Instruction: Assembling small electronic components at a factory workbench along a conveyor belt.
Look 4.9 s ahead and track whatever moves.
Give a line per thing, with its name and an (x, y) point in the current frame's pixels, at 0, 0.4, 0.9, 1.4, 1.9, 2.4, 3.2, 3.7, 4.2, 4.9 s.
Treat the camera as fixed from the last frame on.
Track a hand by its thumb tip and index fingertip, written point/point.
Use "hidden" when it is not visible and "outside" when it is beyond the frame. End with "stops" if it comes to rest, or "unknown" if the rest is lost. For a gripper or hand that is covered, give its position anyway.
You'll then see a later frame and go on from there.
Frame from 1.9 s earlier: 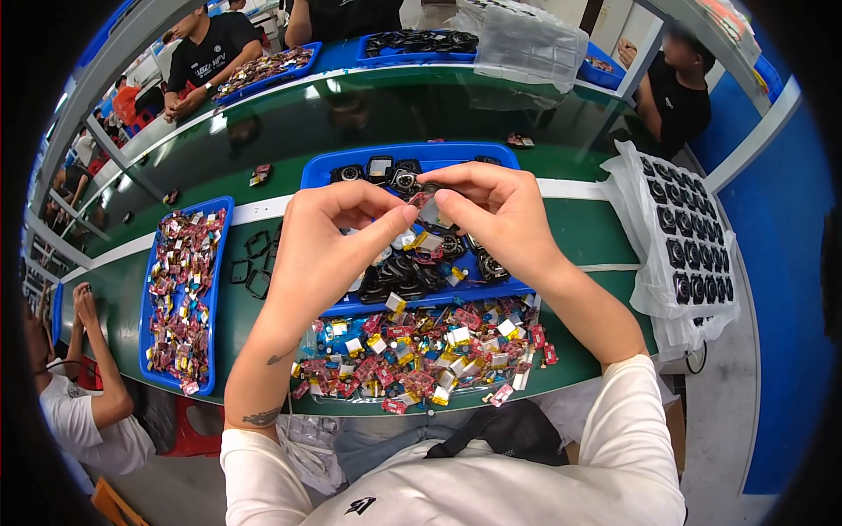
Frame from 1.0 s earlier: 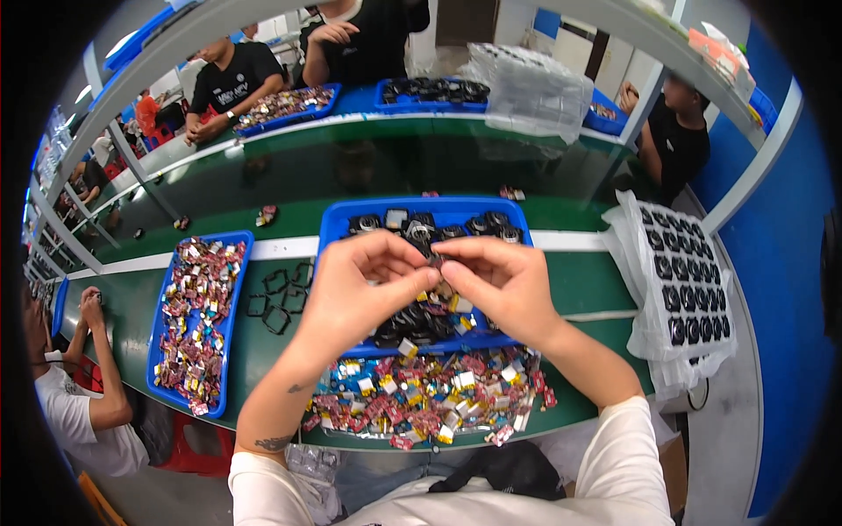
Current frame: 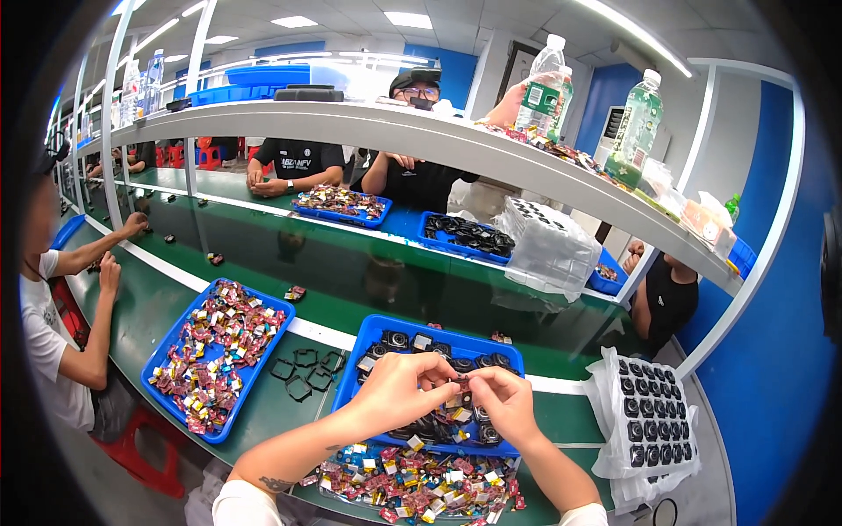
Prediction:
black watch case with red circuit board: (462, 384) (459, 383) (466, 387) (442, 383) (425, 385) (456, 394) (562, 357) (546, 360) (496, 369) (496, 369)
right hand: (469, 385)/(464, 377) (476, 379)/(471, 368) (480, 375)/(485, 354) (655, 184)/(624, 143) (663, 191)/(639, 151) (472, 402)/(470, 388) (562, 350)/(564, 357) (561, 341)/(557, 333) (428, 470)/(420, 449) (427, 456)/(430, 450)

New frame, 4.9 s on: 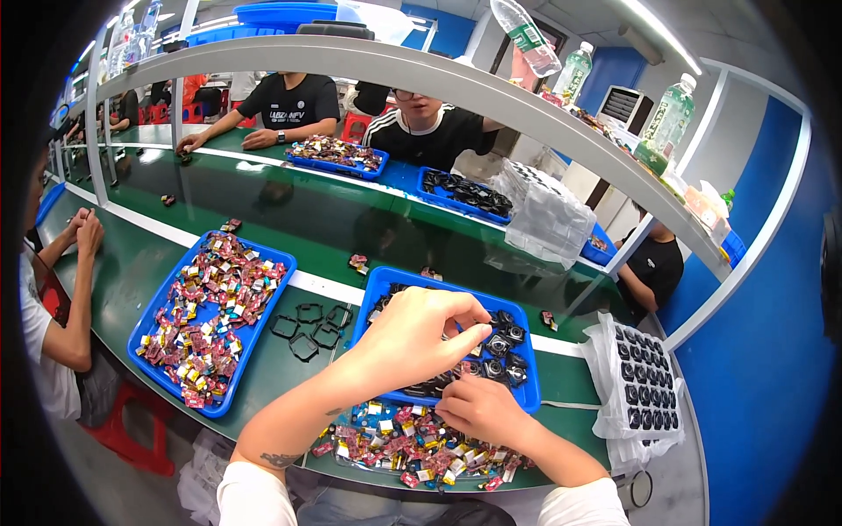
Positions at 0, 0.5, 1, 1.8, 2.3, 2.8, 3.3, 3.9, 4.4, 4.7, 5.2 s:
red circuit board with battery: hidden hidden (496, 327) (477, 319) (491, 328) (480, 320) (475, 321) (458, 322) (451, 310) (451, 309) (445, 302)
black watch case: (475, 345) (475, 345) (475, 345) (475, 345) (475, 345) (475, 345) (475, 345) (475, 345) (467, 345) (470, 346) (482, 310)
left hand: (483, 334)/(480, 322) (500, 322)/(535, 273) (482, 324)/(492, 305) (470, 311)/(464, 310) (482, 335)/(485, 323) (469, 333)/(465, 323) (477, 326)/(472, 321) (486, 331)/(480, 329) (478, 318)/(472, 316) (479, 318)/(472, 315) (472, 311)/(468, 310)
right hand: (443, 414)/(447, 408) (454, 412)/(462, 411) (505, 305)/(498, 306) (486, 329)/(495, 292) (499, 329)/(488, 319) (492, 328)/(489, 319) (499, 331)/(496, 316) (493, 313)/(497, 306) (485, 348)/(484, 335) (474, 354)/(476, 338) (492, 305)/(491, 298)

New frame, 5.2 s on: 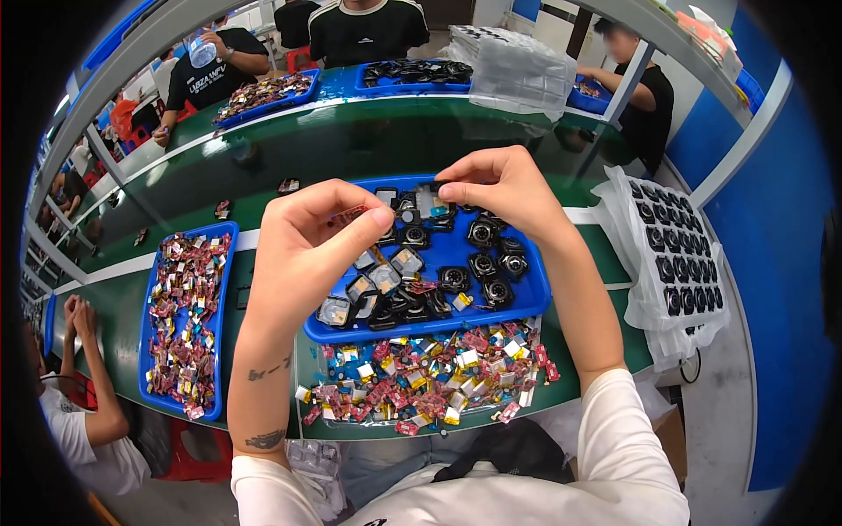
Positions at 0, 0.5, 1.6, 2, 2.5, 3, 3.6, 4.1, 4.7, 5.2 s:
red circuit board with battery: (347, 217) (368, 233) (405, 260) (357, 233) (360, 234) (396, 209) (421, 212) (421, 226) (450, 189) (546, 197)
black watch case: (433, 201) (424, 192) (432, 180) (411, 217) (413, 224) (423, 209) (438, 208) (435, 222) (450, 181) (548, 194)
left hand: (388, 216)/(387, 215) (408, 228)/(409, 224) (426, 253)/(421, 250) (392, 210)/(392, 215) (391, 212)/(386, 213) (399, 217)/(396, 212) (414, 225)/(413, 227) (414, 233)/(415, 233) (402, 202)/(383, 199) (266, 160)/(282, 209)
right hand: (447, 190)/(445, 181) (445, 182)/(441, 170) (452, 177)/(444, 151) (427, 215)/(413, 188) (419, 221)/(409, 199) (435, 199)/(428, 179) (439, 198)/(430, 180) (436, 219)/(427, 198) (459, 172)/(452, 161) (546, 183)/(545, 188)

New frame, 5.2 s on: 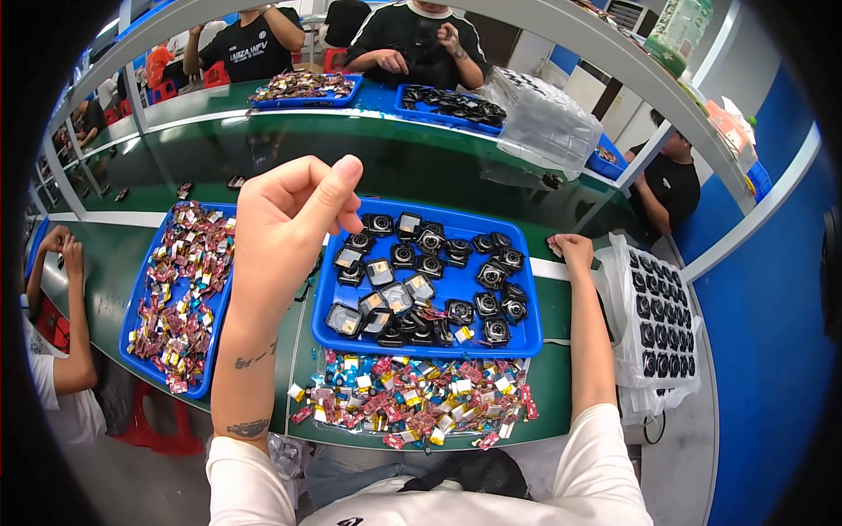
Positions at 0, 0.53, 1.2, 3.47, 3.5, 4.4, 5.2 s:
red circuit board with battery: (432, 314) (432, 314) (438, 329) (420, 373) (420, 375) (424, 365) (440, 406)
left hand: (355, 159)/(352, 207) (422, 240)/(426, 231) (426, 329)/(424, 319) (417, 381)/(409, 375) (417, 382)/(409, 377) (417, 375)/(414, 365) (433, 399)/(436, 396)
right hand: (558, 234)/(556, 238) (474, 309)/(472, 284) (451, 328)/(449, 316) (435, 382)/(434, 368) (436, 383)/(434, 369) (440, 364)/(438, 356) (456, 410)/(456, 404)

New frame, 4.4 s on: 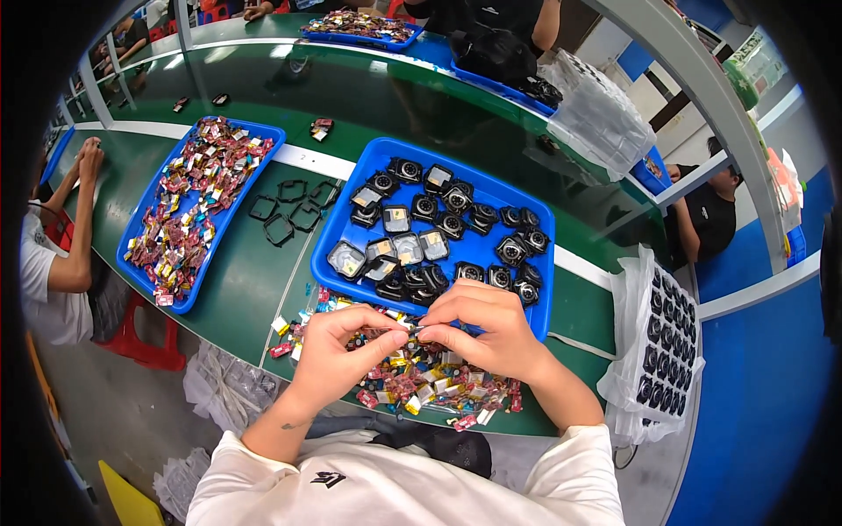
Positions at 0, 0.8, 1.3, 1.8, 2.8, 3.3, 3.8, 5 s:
red circuit board with battery: (410, 330) (417, 378) (399, 355) (396, 350) (392, 337) (384, 338) (370, 332) (391, 334)
black watch case: (512, 250) (512, 250) (512, 250) (513, 250) (475, 272) (447, 301) (429, 313) (438, 321)
left hand: (401, 339)/(400, 328) (411, 368)/(416, 366) (406, 361)/(413, 361) (409, 355)/(416, 355) (405, 340)/(410, 337) (404, 343)/(408, 340) (403, 316)/(404, 312) (413, 312)/(411, 313)
right hand: (427, 333)/(427, 323) (431, 386)/(433, 379) (470, 279)/(458, 269) (506, 256)/(519, 235) (477, 275)/(477, 243) (457, 295)/(446, 275) (435, 322)/(422, 286) (437, 322)/(430, 287)

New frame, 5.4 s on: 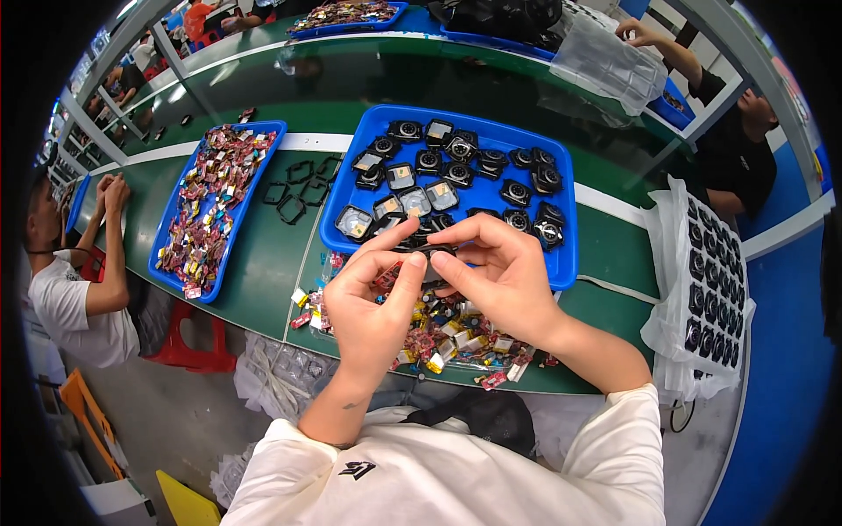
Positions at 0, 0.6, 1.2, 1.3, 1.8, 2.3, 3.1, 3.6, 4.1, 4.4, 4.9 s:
red circuit board with battery: (388, 277) (429, 263) (420, 268) (414, 271) (528, 172) (599, 171) (572, 169) stops
black watch case: (432, 252) (450, 257) (436, 266) (435, 269) (531, 165) (602, 171) (573, 168) stops
red circuit board with battery: hidden hidden hidden hidden hidden hidden (379, 306) (415, 303) (411, 302) (404, 298) (419, 309)
left hand: (418, 260)/(418, 260) (425, 279)/(424, 266) (420, 275)/(396, 271) (422, 276)/(395, 277) (401, 279)/(397, 278) (417, 310)/(413, 284) (410, 307)/(402, 297) (401, 317)/(396, 296) (407, 315)/(394, 281) (402, 305)/(388, 297) (415, 323)/(413, 314)
right hand: (439, 263)/(434, 242) (449, 257)/(459, 237) (439, 282)/(453, 261) (440, 283)/(452, 262) (533, 159)/(528, 150) (607, 169)/(610, 166) (460, 254)/(453, 237) (437, 301)/(435, 290) (429, 306)/(428, 296) (433, 288)/(429, 278) (441, 308)/(437, 303)

